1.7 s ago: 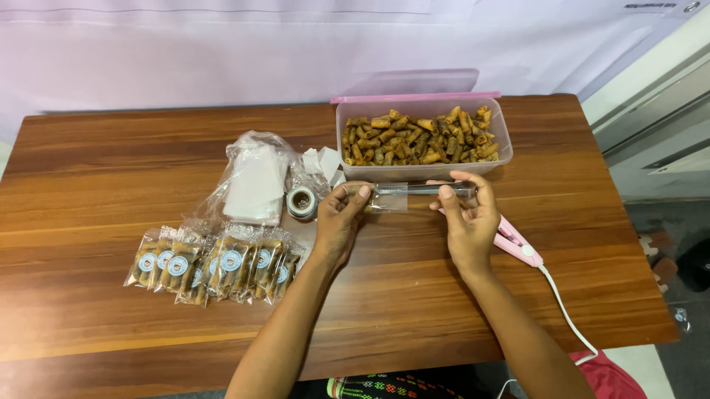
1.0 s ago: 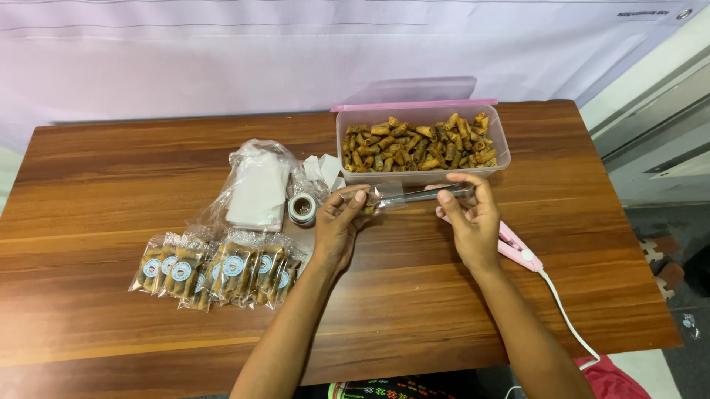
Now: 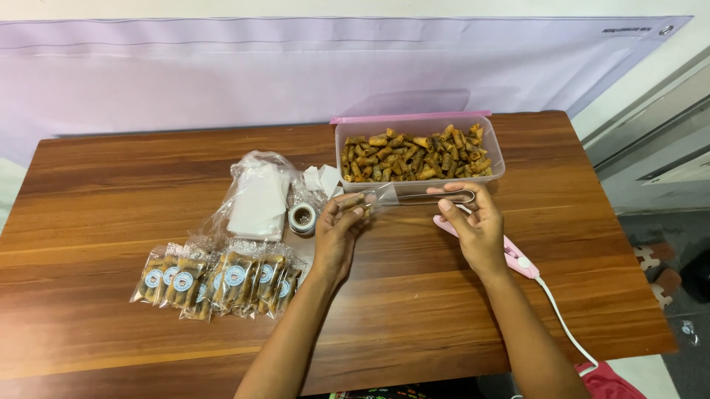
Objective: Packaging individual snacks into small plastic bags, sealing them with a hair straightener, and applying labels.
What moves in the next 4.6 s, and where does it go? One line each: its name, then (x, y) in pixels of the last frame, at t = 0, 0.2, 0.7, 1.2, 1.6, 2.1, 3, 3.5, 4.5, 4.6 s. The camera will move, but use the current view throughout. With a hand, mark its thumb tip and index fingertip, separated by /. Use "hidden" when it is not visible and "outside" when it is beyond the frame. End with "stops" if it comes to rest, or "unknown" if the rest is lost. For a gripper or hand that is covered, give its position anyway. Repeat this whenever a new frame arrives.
metal tongs: (429, 198) (441, 188) (444, 155) (435, 158) (464, 153) (445, 191) (428, 206) (424, 208) (428, 205) (429, 204)
fried mini spring roll: hidden hidden hidden hidden (421, 149) (396, 185) (373, 212) hidden hidden hidden
left hand: (363, 209)/(360, 192) (360, 207)/(354, 191) (362, 207)/(356, 191) (362, 208)/(357, 192) (356, 206)/(352, 190) (349, 206)/(352, 193) (379, 219)/(370, 197) (369, 212)/(361, 194) (378, 220)/(363, 197) (377, 219)/(363, 200)
right hand: (440, 199)/(448, 184) (459, 192)/(464, 178) (445, 159)/(444, 147) (436, 162)/(431, 150) (483, 152)/(490, 143) (464, 190)/(465, 184) (446, 199)/(449, 187) (442, 202)/(447, 189) (449, 202)/(451, 189) (451, 200)/(454, 188)

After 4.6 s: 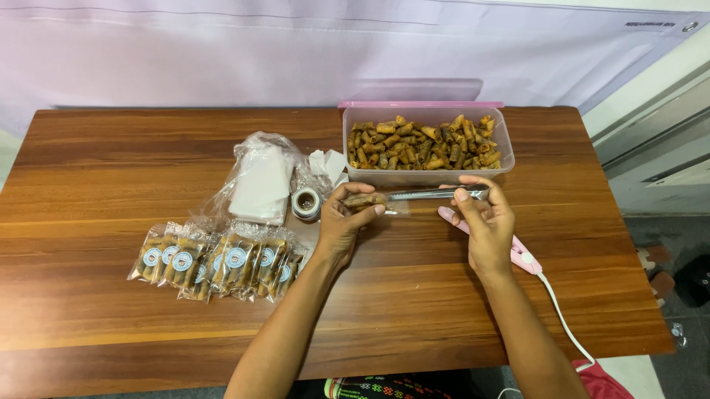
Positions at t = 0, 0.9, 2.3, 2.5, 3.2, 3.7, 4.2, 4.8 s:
metal tongs: (437, 194) (428, 198) (498, 139) (497, 139) (465, 160) (465, 149) (465, 154) (460, 184)
fried mini spring roll: hidden hidden hidden hidden hidden hidden (416, 149) (404, 192)
left hand: (384, 207)/(370, 187) (378, 200)/(367, 188) (385, 201)/(373, 188) (384, 201)/(372, 189) (380, 199)/(369, 188) (379, 199)/(368, 188) (372, 195)/(364, 183) (371, 195)/(367, 182)
right hand: (461, 191)/(463, 180) (449, 197)/(452, 183) (494, 144)/(507, 133) (499, 142)/(510, 137) (472, 161)/(485, 151) (473, 144)/(487, 137) (479, 146)/(490, 142) (476, 172)/(482, 164)

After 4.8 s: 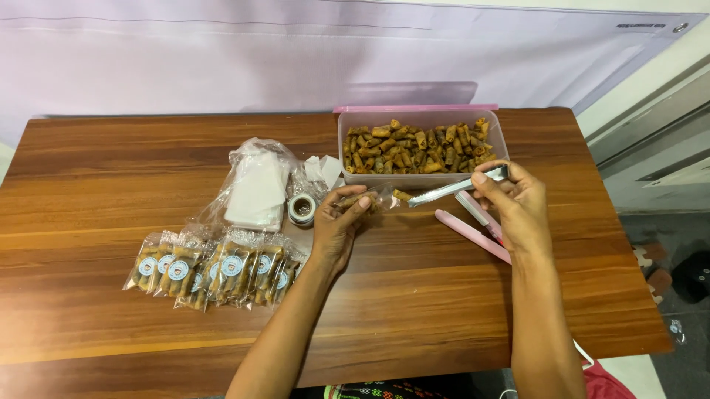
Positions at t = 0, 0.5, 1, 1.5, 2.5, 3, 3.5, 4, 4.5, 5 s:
metal tongs: (457, 187) (455, 188) (426, 193) (422, 200) (426, 194) (422, 197) (456, 160) (447, 157) stops
small clear snack bag: (367, 201) (368, 202) (364, 199) (365, 207) (359, 203) (359, 207) (360, 202) (360, 202) (374, 203) (388, 218)
fried mini spring roll: (402, 196) (399, 199) (376, 200) hidden hidden hidden hidden hidden hidden hidden
left hand: (368, 200)/(364, 186) (371, 199)/(366, 187) (365, 198)/(360, 188) (376, 204)/(365, 194) (367, 201)/(360, 186) (372, 209)/(362, 195) (367, 205)/(356, 193) (366, 202)/(356, 192) (373, 204)/(364, 192) (387, 205)/(381, 197)
right hand: (473, 175)/(479, 166) (469, 178)/(475, 170) (435, 193)/(443, 175) (431, 198)/(434, 183) (439, 191)/(442, 178) (441, 196)/(444, 183) (465, 161)/(473, 155) (474, 162)/(491, 153) (385, 203)/(386, 196) (396, 202)/(397, 201)

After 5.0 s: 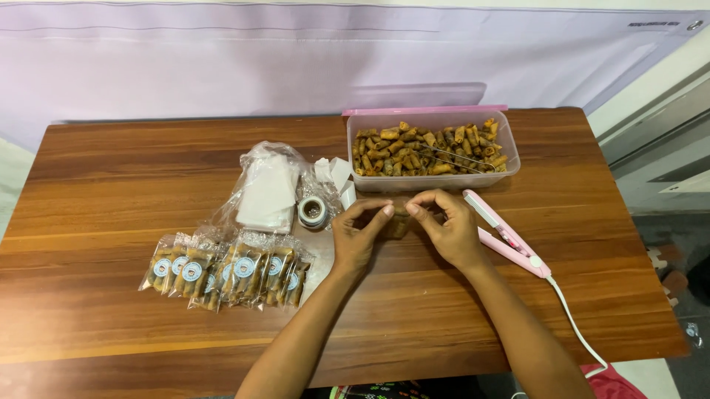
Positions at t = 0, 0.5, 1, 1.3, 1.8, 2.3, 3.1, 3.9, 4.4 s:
small clear snack bag: (398, 219) (390, 218) (396, 231) (395, 233) (399, 238) (399, 235) stops
left hand: (397, 207)/(391, 199) (386, 202)/(384, 196) (397, 209)/(390, 208) (396, 208)/(390, 210) (394, 211)/(390, 200) (400, 216)/(395, 212) (393, 210)/(389, 206) stops

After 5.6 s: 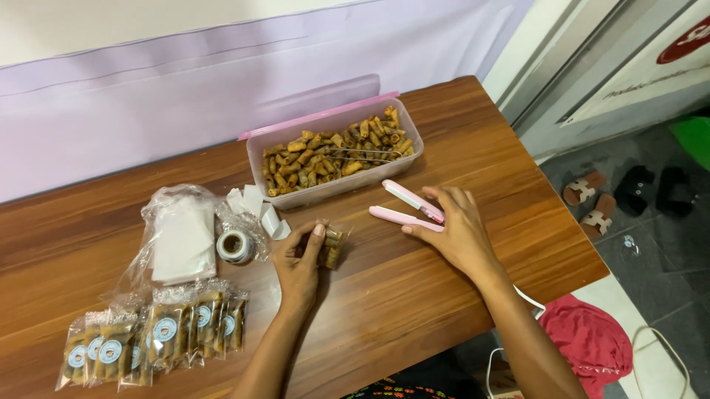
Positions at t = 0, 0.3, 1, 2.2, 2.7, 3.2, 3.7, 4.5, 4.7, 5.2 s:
small clear snack bag: (332, 248) (335, 246) (310, 240) (307, 241) (311, 240) (312, 243) (306, 240) (291, 232) (293, 223) (315, 224)
pink hair straightener: (427, 217) (428, 217) (383, 207) (353, 231) (356, 233) (358, 234) (381, 218) (396, 234) stops
left hand: (325, 226)/(326, 220) (328, 225)/(332, 219) (299, 219)/(301, 212) (299, 224)/(302, 216) (302, 225)/(305, 217) (303, 224)/(307, 218) (294, 225)/(298, 218) (286, 225)/(285, 214) (304, 230)/(298, 219) (311, 230)/(290, 212)
right hand: (406, 229)/(424, 191) (408, 234)/(427, 199) (378, 218)/(378, 199) (338, 238)/(347, 227) (342, 239)/(348, 227) (344, 240)/(349, 227) (371, 233)/(381, 209) (302, 246)/(303, 223) (293, 227)/(294, 205) (323, 213)/(317, 207)

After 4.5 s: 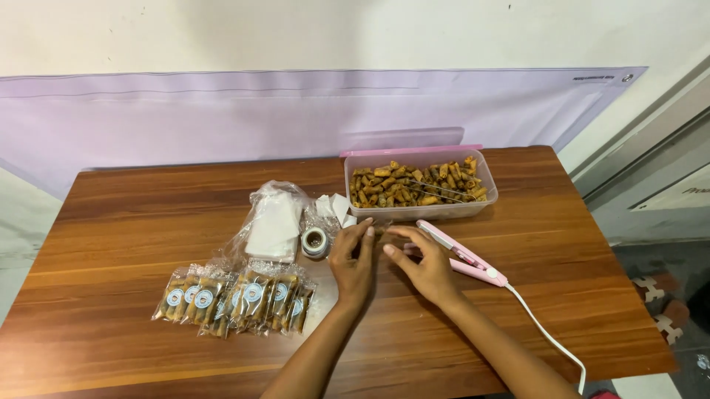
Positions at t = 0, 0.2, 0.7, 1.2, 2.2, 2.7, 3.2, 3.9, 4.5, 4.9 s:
small clear snack bag: (374, 237) (379, 229) (395, 235) (387, 235) (381, 230) (385, 233) (386, 233) (388, 234) (386, 241) (390, 242)
pink hair straightener: (465, 258) (465, 258) (465, 258) (465, 258) (450, 246) (432, 246) stops
left hand: (371, 230)/(372, 221) (385, 237)/(385, 226) (392, 239)/(376, 221) (390, 239)/(384, 228) (386, 233)/(377, 219) (389, 235)/(380, 224) (392, 238)/(384, 228) (391, 239)/(385, 228) (396, 240)/(387, 229) (398, 244)/(390, 232)
right hand: (381, 250)/(385, 232) (380, 231)/(383, 215) (405, 227)/(401, 221) (399, 231)/(399, 219) (434, 260)/(443, 228) (416, 258)/(425, 235) stops

